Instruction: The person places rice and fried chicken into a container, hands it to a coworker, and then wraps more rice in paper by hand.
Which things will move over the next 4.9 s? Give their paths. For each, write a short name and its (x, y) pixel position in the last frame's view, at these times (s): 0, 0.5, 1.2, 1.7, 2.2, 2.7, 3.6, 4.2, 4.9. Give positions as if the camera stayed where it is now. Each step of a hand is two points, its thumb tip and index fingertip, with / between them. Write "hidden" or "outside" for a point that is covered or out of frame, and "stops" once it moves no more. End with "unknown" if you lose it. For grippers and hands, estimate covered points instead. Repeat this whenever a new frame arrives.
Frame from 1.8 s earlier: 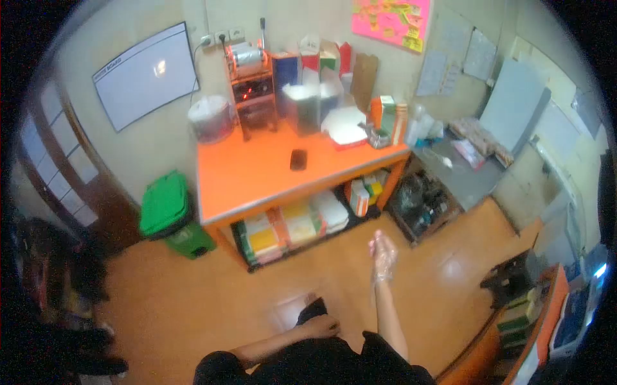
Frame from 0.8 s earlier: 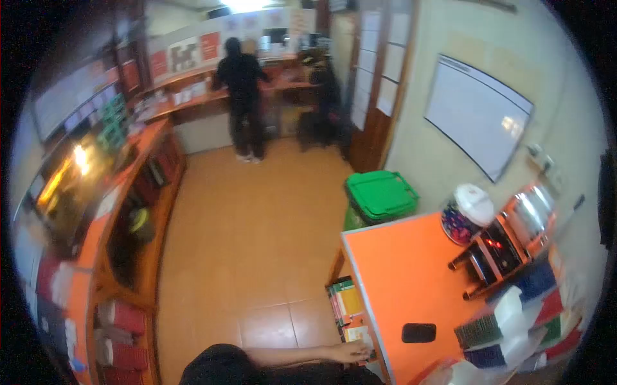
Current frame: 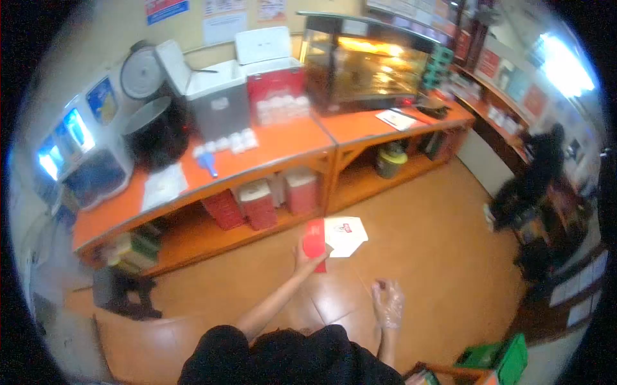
red and white takeaway box: (331, 239) (304, 135) (286, 104) (239, 120) (187, 158) (247, 135) (337, 110) (351, 112) (347, 121)
paper-wrapped rice ball: (249, 143) (249, 143) (249, 143) (247, 143) (246, 143) (261, 99) (328, 120) (345, 122) (343, 127)
crumpled clear plastic glove: hidden (342, 56) (342, 56) hidden hidden hidden (339, 56) (360, 61) (367, 109)
sliding glass warmer door: (359, 69) (359, 69) (359, 69) (359, 69) hidden hidden (354, 62) (377, 68) (390, 66)
left hand: (328, 252)/(315, 236) (311, 165)/(306, 149) (268, 123)/(276, 126) (218, 136)/(227, 136) (174, 163)/(183, 162) (225, 148)/(233, 148) (330, 121)/(321, 125) (347, 125)/(334, 124) (331, 127)/(330, 130)
right hand: (376, 287)/(382, 284) (378, 241)/(381, 247) (311, 103)/(309, 102) (312, 129)/(326, 120) (244, 150)/(247, 143) (260, 108)/(260, 105) (341, 64)/(343, 63) (364, 69)/(365, 69) (379, 109)/(377, 106)

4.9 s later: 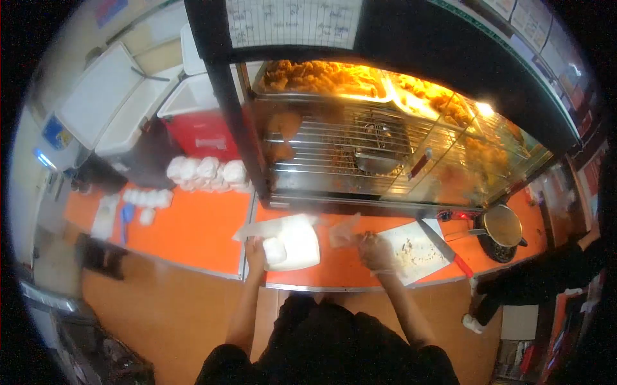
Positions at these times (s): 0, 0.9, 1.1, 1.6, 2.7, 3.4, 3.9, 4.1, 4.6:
red and white takeaway box: (289, 243) (277, 233) (275, 232) (269, 233) (274, 224) (296, 227) (276, 242) stops
paper-wrapped rice ball: (274, 251) (266, 245) (265, 245) (262, 245) (271, 242) (285, 246) (263, 254) stops
crumpled clear plastic glove: (345, 231) (340, 238) (340, 238) (340, 238) (340, 238) (340, 238) (340, 238) (340, 238) (275, 154)
sliding glass warmer door: (451, 164) (451, 164) (451, 164) (451, 164) (451, 164) (453, 156) (435, 157) (427, 156) (403, 154)
large fried chicken piece: hidden hidden hidden hidden (299, 202) (314, 225) (288, 246) (291, 247) (301, 249)
left hand: (258, 240)/(261, 240) (244, 244)/(248, 241) (245, 242)/(246, 242) (244, 243)/(250, 241) (283, 246)/(261, 240) (284, 246)/(262, 240) (254, 251)/(242, 244) (301, 252)/(288, 238) (268, 165)/(258, 160)
right hand: (366, 243)/(365, 235) (317, 112)/(337, 93) (340, 102)/(356, 90) (360, 84)/(376, 78) (309, 215)/(310, 188) (418, 168)/(426, 166) (408, 170)/(413, 163) (399, 166)/(402, 164) (360, 168)/(365, 163)

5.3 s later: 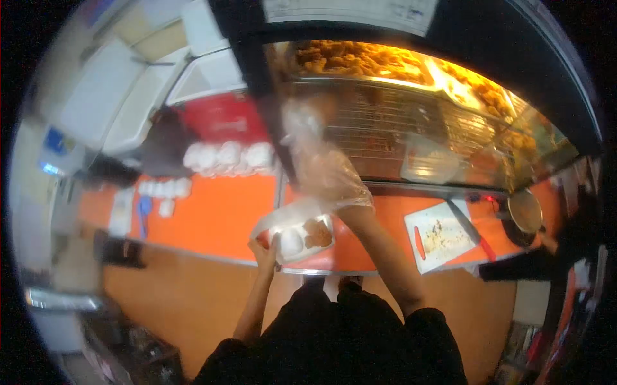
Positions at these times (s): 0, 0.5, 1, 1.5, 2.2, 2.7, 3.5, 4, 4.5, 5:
red and white takeaway box: (301, 236) (311, 234) (493, 234) (561, 197) (551, 190) (575, 223) hidden hidden hidden hidden
paper-wrapped rice ball: (289, 243) (299, 246) (476, 250) (547, 199) (538, 194) hidden hidden hidden hidden hidden
crumpled clear plastic glove: (303, 123) (251, 115) hidden hidden hidden hidden hidden hidden hidden hidden
sliding glass warmer door: (352, 130) (392, 131) stops
large fried chicken piece: (317, 233) (321, 229) (488, 238) (555, 201) (544, 195) hidden hidden hidden hidden hidden
left hand: (272, 238)/(266, 235) (274, 232)/(271, 226) (480, 232)/(474, 231) (557, 196)/(552, 182) (542, 188)/(539, 182) (506, 277)/(502, 288) outside outside unknown
right hand: (313, 174)/(312, 164) (468, 269)/(465, 265) (528, 301)/(523, 301) (543, 289)/(539, 290) (556, 256)/(552, 258) (542, 236)/(540, 235) (281, 362)/(278, 351) outside unknown

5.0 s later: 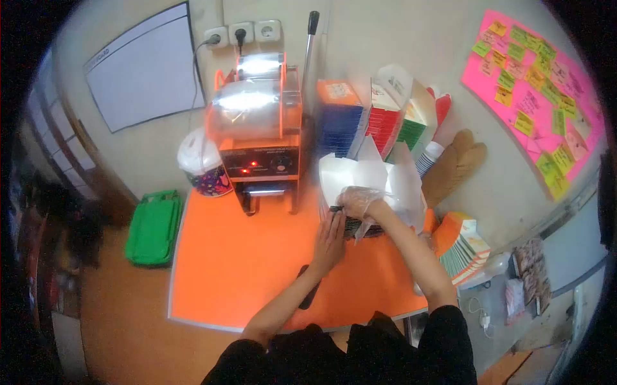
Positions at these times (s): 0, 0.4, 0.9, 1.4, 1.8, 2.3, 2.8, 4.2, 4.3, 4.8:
green and white takeaway box: (352, 183) (385, 154) outside hidden hidden hidden hidden hidden hidden hidden
left hand: (343, 237)/(343, 214) (352, 239)/(339, 207) outside unknown
right hand: (346, 208)/(346, 206) (375, 202)/(367, 186) outside unknown

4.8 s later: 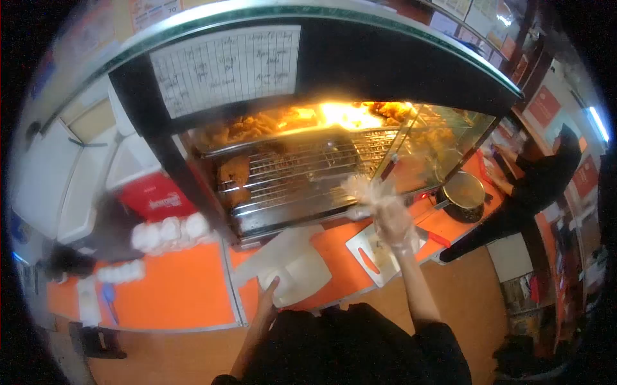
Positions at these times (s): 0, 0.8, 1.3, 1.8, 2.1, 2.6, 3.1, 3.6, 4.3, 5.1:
green and white takeaway box: (293, 269) (295, 270) (292, 268) (296, 256) (307, 238) (316, 219) (306, 237) (290, 249) (286, 256) (285, 265)
paper-wrapped rice ball: (275, 281) (278, 280) (275, 278) (278, 269) (288, 252) (299, 237) (288, 256) (277, 267) (272, 273) (271, 281)
crumpled clear plastic glove: (362, 193) (338, 242) stops
handful of small fried chicken pieces: hidden hidden hidden hidden (377, 113) (357, 177) (315, 233) (301, 244) (294, 248) (293, 257)
left hand: (279, 281)/(269, 271) (279, 275)/(269, 267) (275, 275)/(262, 265) (280, 265)/(263, 256) (291, 250)/(272, 241) (310, 243)/(285, 225) (290, 250)/(266, 242) (277, 261)/(255, 256) (271, 267)/(254, 264) (271, 276)/(255, 273)
right hand: (382, 215)/(379, 202) (366, 95)/(369, 77) (352, 85)/(362, 69) (356, 86)/(367, 81) (364, 98)/(372, 92) (360, 166)/(366, 152) (350, 171)/(354, 150) (353, 87)/(356, 78) (353, 83)/(357, 76) (336, 81)/(344, 75)

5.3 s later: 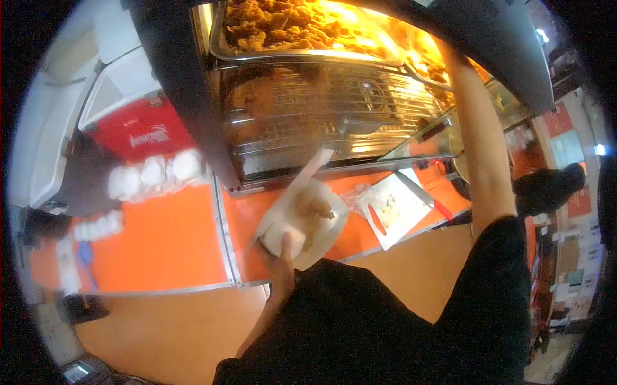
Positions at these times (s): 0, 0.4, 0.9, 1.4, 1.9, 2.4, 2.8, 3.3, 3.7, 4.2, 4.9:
green and white takeaway box: (304, 219) (316, 220) (307, 226) (316, 217) (308, 195) (313, 187) (305, 196) (308, 199) (309, 200) (310, 204) (317, 218)
paper-wrapped rice ball: (283, 239) (295, 239) (287, 246) (290, 231) (275, 209) (285, 200) (275, 203) (278, 213) (278, 215) (279, 216) (285, 222)
handful of small fried chicken pieces: (313, 210) (326, 215) (318, 219) (329, 209) (318, 199) (324, 196) (316, 197) (326, 205) (328, 204) (324, 209) (330, 223)
handful of small fried chicken pieces: hidden hidden hidden hidden hidden (362, 172) (386, 160) (359, 173) (366, 173) (342, 189) (338, 210)
left hand: (285, 232)/(264, 227) (297, 234)/(277, 225) (291, 239)/(267, 233) (296, 227)/(272, 214) (291, 208)/(251, 197) (297, 195)/(271, 182) (287, 205)/(254, 189) (290, 209)/(262, 195) (290, 212)/(262, 198) (292, 213)/(266, 200) (297, 223)/(272, 205)
right hand: (410, 29)/(416, 27) (423, 41)/(429, 40) (413, 35)/(421, 36) (415, 30)/(422, 32) (426, 37)/(426, 42) (354, 178)/(355, 165) (377, 171)/(376, 156) (350, 188)/(346, 167) (359, 189)/(356, 166) (341, 199)/(343, 180) (420, 55)/(425, 56)

